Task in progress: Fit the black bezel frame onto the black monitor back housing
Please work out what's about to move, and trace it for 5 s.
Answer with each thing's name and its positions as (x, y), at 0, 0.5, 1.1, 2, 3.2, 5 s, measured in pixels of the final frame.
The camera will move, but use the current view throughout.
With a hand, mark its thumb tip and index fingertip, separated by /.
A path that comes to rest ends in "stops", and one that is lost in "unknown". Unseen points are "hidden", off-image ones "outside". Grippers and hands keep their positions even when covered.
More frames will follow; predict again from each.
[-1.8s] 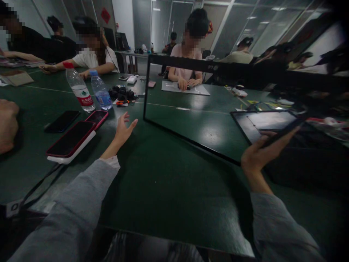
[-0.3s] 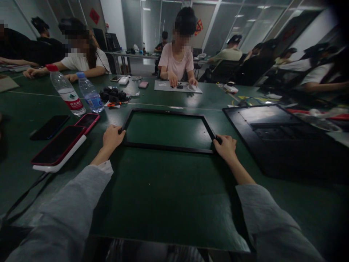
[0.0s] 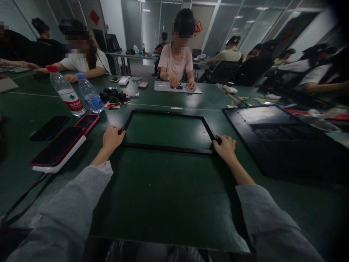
black monitor bezel frame: (168, 131) (170, 119) (182, 105) (170, 123) (167, 130) (171, 73)
left hand: (124, 131)/(123, 131) (120, 124)/(118, 119) (120, 122)/(112, 113) (122, 129)/(123, 123) (137, 136)/(136, 131) (128, 119)/(123, 121)
right hand: (214, 141)/(215, 137) (217, 137)/(216, 136) (235, 132)/(234, 130) (218, 137)/(217, 136) (215, 142)/(215, 134) unknown

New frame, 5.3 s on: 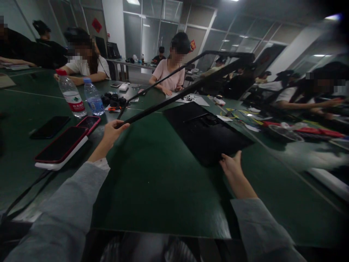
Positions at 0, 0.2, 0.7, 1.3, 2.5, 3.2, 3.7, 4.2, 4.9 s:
black monitor bezel frame: (176, 84) (186, 92) (176, 124) (170, 125) (169, 127) (168, 130) (166, 130) (165, 132) (164, 131)
black monitor back housing: hidden (178, 129) (169, 129) (168, 131) (168, 129) (168, 130) (167, 131) (166, 132) (164, 133)
left hand: (129, 125)/(125, 125) (132, 128)/(127, 126) (137, 136)/(131, 131) (135, 142)/(132, 138) (122, 130)/(121, 127) (124, 129)/(122, 128) (123, 129)/(120, 128) (124, 129)/(119, 135) (124, 128)/(122, 124)

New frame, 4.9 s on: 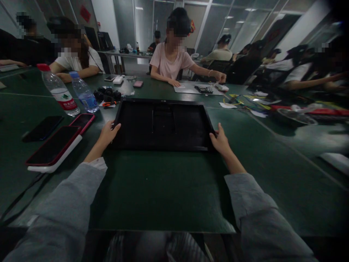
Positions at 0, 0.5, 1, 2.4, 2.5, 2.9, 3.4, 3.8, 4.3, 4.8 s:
black monitor bezel frame: (162, 124) (165, 130) (167, 131) hidden hidden hidden hidden (183, 108) (160, 118) (163, 125)
black monitor back housing: (162, 126) (165, 131) (167, 132) hidden hidden (272, 132) stops
left hand: (120, 124)/(118, 120) (119, 124)/(117, 120) (121, 123)/(119, 122) (118, 128)/(115, 129) (118, 128)/(115, 129) (119, 128)/(115, 129) (122, 125)/(116, 127) (122, 120)/(119, 118) (114, 124)/(116, 126) (120, 128)/(119, 130)
right hand: (208, 132)/(218, 124) (209, 133)/(210, 125) (211, 133)/(213, 122) unknown

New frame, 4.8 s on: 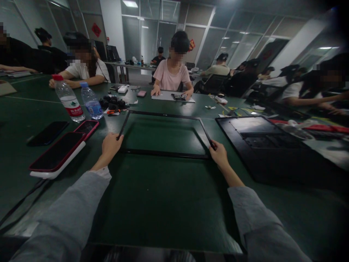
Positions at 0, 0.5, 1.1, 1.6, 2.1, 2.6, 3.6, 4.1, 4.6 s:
black monitor bezel frame: (165, 135) (165, 136) (164, 137) (164, 136) (165, 136) (166, 135) (168, 132) (173, 120) (171, 110)
black monitor back housing: (269, 148) (269, 148) (269, 148) (269, 148) (269, 148) (269, 148) (269, 148) (259, 144) (248, 139)
left hand: (122, 136)/(121, 137) (122, 137)/(120, 138) (122, 137)/(121, 134) (137, 145)/(136, 137) (139, 153)/(134, 150) (139, 148)/(133, 145) (139, 145)/(133, 144) (138, 140)/(132, 140) (136, 135)/(130, 135)
right hand: (209, 146)/(210, 140) (208, 147)/(208, 143) (208, 148)/(208, 143) (209, 148)/(209, 142) (209, 148)/(209, 143) (208, 147)/(209, 143) (280, 156)/(314, 166) unknown

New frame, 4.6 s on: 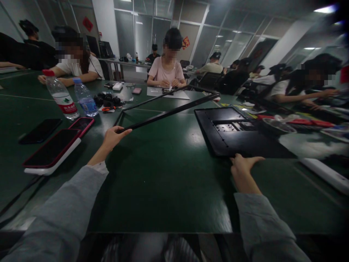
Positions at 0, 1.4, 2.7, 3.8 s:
black monitor bezel frame: (165, 106) (164, 124) (163, 128) (163, 135)
black monitor back housing: (236, 132) (163, 128) (163, 129) (163, 136)
left hand: (131, 130)/(126, 131) (134, 142)/(128, 138) (119, 131)/(117, 128) (119, 130)/(116, 131)
right hand: (230, 149)/(262, 152) (205, 140)/(206, 133) (204, 139)/(205, 134) (204, 138)/(206, 131)

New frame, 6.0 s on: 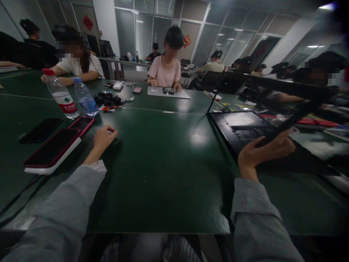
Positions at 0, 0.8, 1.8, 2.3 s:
black monitor bezel frame: (256, 109) (172, 120) (161, 133) (160, 133)
left hand: (116, 133)/(113, 134) (122, 125)/(119, 127) (118, 136)/(115, 136) (119, 133)/(116, 129)
right hand: (258, 139)/(284, 129) (215, 133)/(223, 126) (200, 141)/(200, 135) (205, 136)/(212, 125)

